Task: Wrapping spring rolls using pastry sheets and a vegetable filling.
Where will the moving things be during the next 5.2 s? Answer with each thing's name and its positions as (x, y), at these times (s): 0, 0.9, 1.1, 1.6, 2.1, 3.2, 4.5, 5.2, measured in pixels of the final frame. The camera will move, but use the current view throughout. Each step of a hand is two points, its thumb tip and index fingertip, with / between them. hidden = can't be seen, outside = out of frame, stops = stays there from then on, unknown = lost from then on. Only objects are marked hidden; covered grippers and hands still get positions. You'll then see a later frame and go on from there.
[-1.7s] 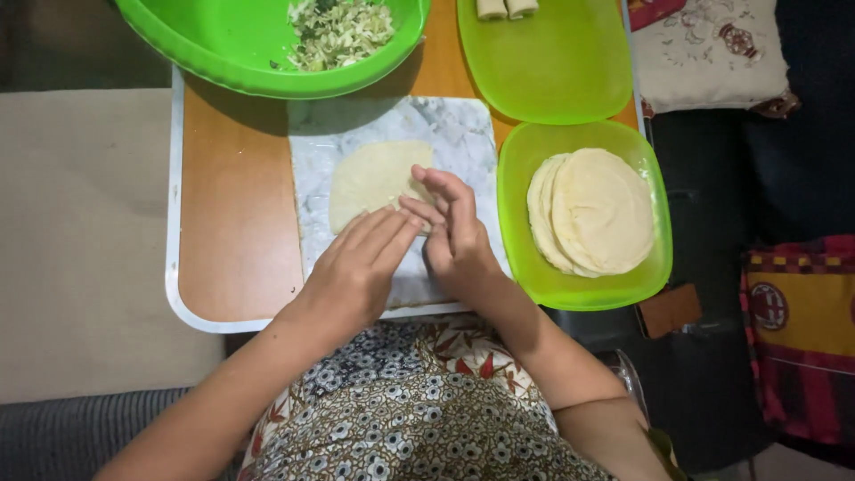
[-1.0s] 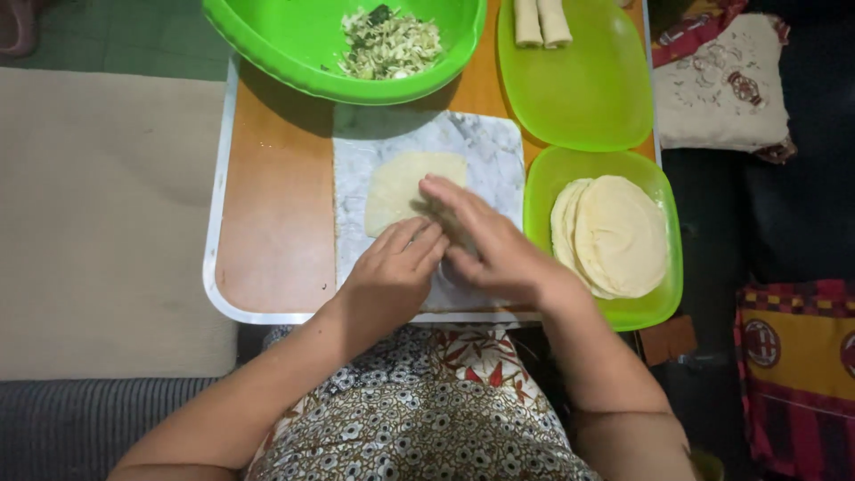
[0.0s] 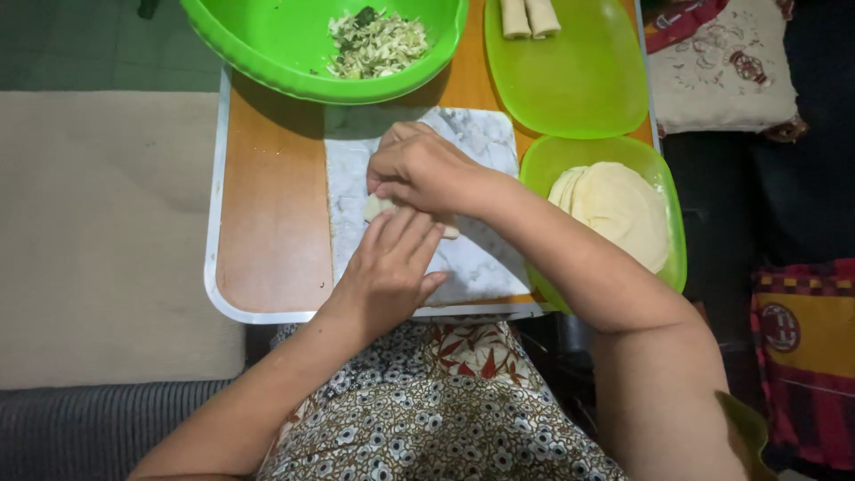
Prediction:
filled pastry spring roll: (395, 204) (427, 190) (427, 189) (435, 190) (445, 190) (445, 202) (450, 203) (452, 188)
left hand: (441, 278)/(439, 225) (442, 299)/(436, 229) (438, 300)/(436, 232) (437, 300)/(451, 236) (443, 301)/(455, 257) (435, 165)/(422, 158) (462, 171)/(473, 167) (438, 246)/(445, 221)
right hand: (379, 197)/(381, 185) (433, 197)/(428, 186) (438, 205)/(433, 196) (453, 218)/(435, 203) (457, 227)/(450, 207) (442, 257)/(442, 228) (445, 257)/(448, 228) (481, 225)/(484, 192)

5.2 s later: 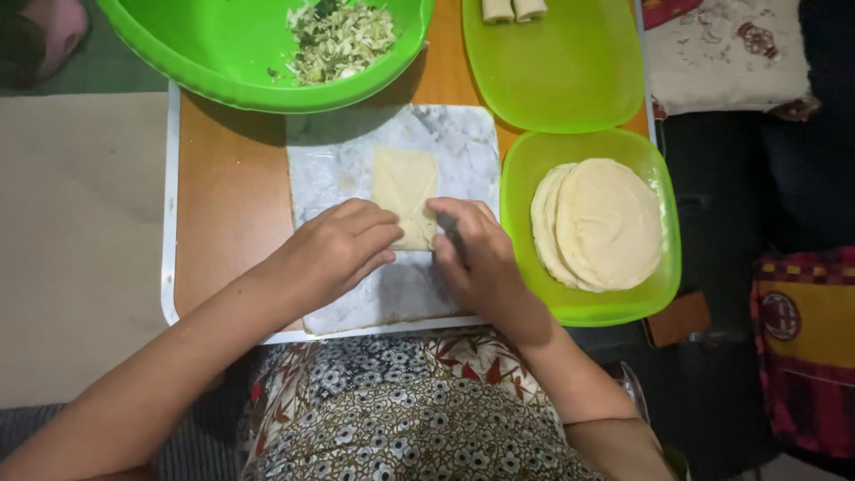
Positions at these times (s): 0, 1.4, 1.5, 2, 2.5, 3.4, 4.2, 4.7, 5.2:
filled pastry spring roll: (405, 200) (401, 210) (402, 209) (405, 199) (405, 206) (405, 205) (403, 185) (398, 185) (390, 226)
left hand: (393, 262)/(399, 235) (386, 251)/(393, 221) (385, 260)/(394, 221) (385, 218)/(396, 194) (387, 211)/(393, 198) (378, 230)/(394, 209) (385, 177)/(392, 170) (385, 207)/(393, 171) (375, 219)/(379, 204)
right hand: (438, 238)/(437, 204) (422, 240)/(444, 191) (423, 237)/(443, 189) (424, 208)/(435, 170) (429, 205)/(431, 179) (425, 232)/(414, 207) (418, 173)/(425, 162) (414, 196)/(409, 170) (409, 221)/(406, 207)

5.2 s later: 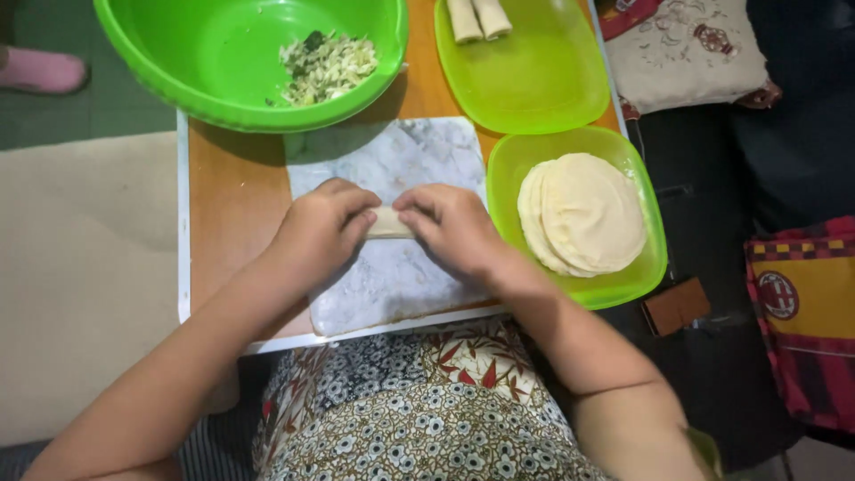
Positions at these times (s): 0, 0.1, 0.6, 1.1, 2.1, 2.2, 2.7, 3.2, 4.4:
filled pastry spring roll: (387, 222) (386, 215) (387, 215) (385, 210) (384, 210) (384, 211) (385, 207) stops
left hand: (372, 216)/(374, 202) (369, 217)/(370, 200) (377, 237)/(376, 212) (367, 237)/(369, 220) (371, 234)/(368, 216) (377, 238)/(370, 217) (384, 229)/(378, 204) (376, 225)/(375, 213) (376, 228)/(385, 201)
right hand: (405, 215)/(400, 203) (407, 219)/(401, 200) (397, 229)/(398, 205) (394, 233)/(397, 224) (389, 234)/(397, 207) (391, 232)/(397, 204) (394, 214)/(397, 205) (389, 225)/(388, 202) (396, 224)/(395, 219)

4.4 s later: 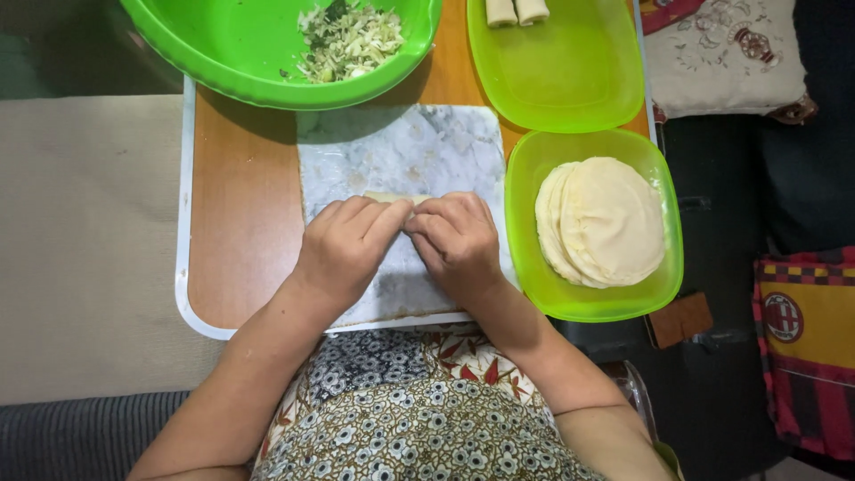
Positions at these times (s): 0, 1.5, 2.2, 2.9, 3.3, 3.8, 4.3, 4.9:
filled pastry spring roll: (399, 204) (394, 210) (473, 103) (547, 3) (560, 29) (548, 25) (543, 15) (548, 33)
left hand: (393, 231)/(406, 204) (364, 240)/(368, 230) (402, 162)/(424, 145) (403, 167)/(428, 140) (403, 186)/(431, 155) (403, 185)/(431, 153) (409, 184)/(435, 149) (401, 180)/(427, 148)
right hand: (413, 226)/(413, 222) (397, 276)/(386, 216) (396, 207)/(401, 191) (531, 28)/(537, 7) (550, 25)/(565, 14) (537, 19)/(547, 16) (530, 8)/(538, 9) outside

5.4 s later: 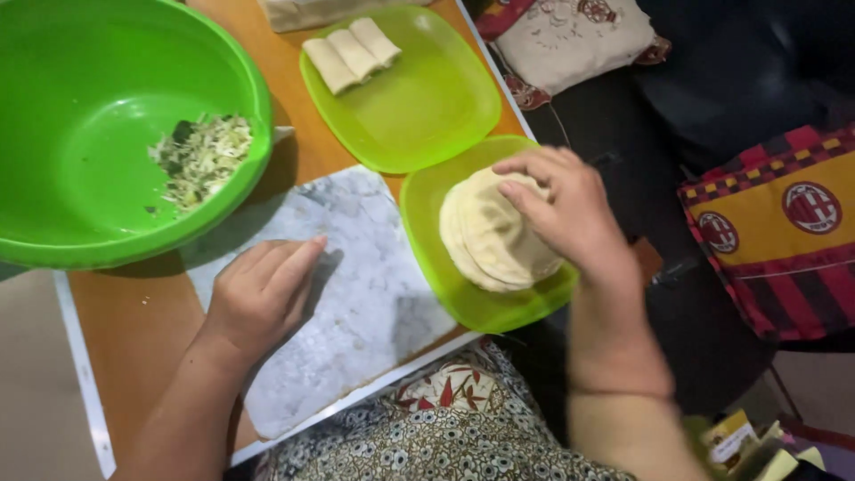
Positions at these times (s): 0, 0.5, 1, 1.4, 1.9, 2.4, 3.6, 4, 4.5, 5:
round pastry sheet: (505, 224) (505, 224) (528, 235) (534, 235) (539, 236) (535, 235) (586, 173) (480, 224) (319, 314) (311, 295)
left hand: (310, 265)/(322, 238) (442, 260)/(464, 240) (485, 266)/(492, 245) (498, 272)/(507, 253) (501, 269)/(510, 254) (503, 275)/(513, 253) (560, 171)/(557, 159) (453, 213)/(455, 193) (342, 240)/(340, 208) (358, 346)/(348, 338)
right hand: (499, 188)/(498, 168) (511, 241)/(515, 231) (509, 271)/(512, 254) (518, 280)/(524, 257) (522, 280)/(527, 270) (524, 264)/(530, 259) (592, 168)/(592, 159) (496, 227)/(493, 210) (383, 324)/(368, 281) (383, 323)/(360, 301)

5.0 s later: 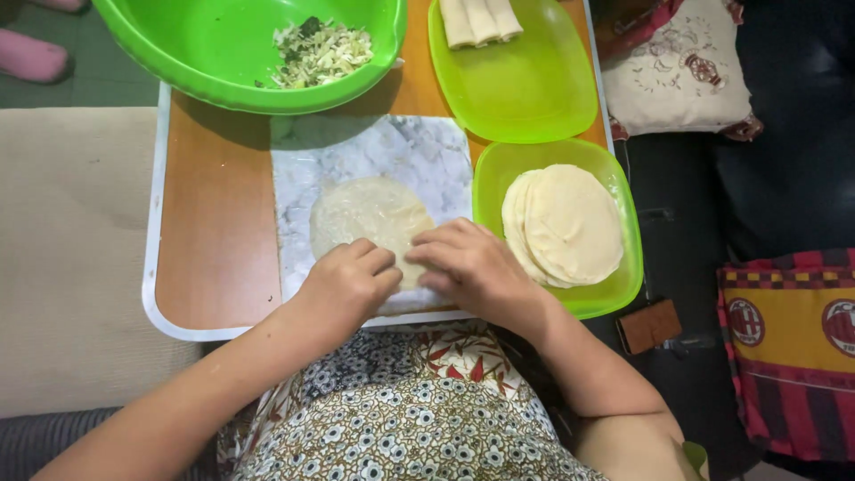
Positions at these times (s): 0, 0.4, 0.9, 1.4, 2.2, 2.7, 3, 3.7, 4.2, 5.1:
round pastry sheet: (373, 230) (377, 213) (409, 235) (406, 240) (376, 220) (382, 232) stops
large green mixing bowl: (250, 32) (250, 32) (250, 32) (250, 32) (250, 32) (250, 32) (250, 32) outside outside outside
left hand: (388, 298)/(382, 287) (367, 218)/(375, 226) (382, 246)/(390, 213) (349, 212)/(379, 221) (336, 266)/(343, 228) (390, 149)/(383, 145) (362, 92)/(404, 123) (364, 127)/(389, 135) (362, 139)/(391, 145) (375, 142)/(394, 141)
right hand: (423, 282)/(411, 254) (409, 228)/(408, 216) (420, 204)/(414, 221) (445, 196)/(442, 218) (433, 241)/(418, 219) (414, 199)/(402, 179) (372, 47)/(372, 33) (332, 105)/(335, 43) outside (232, 32)/(229, 16)

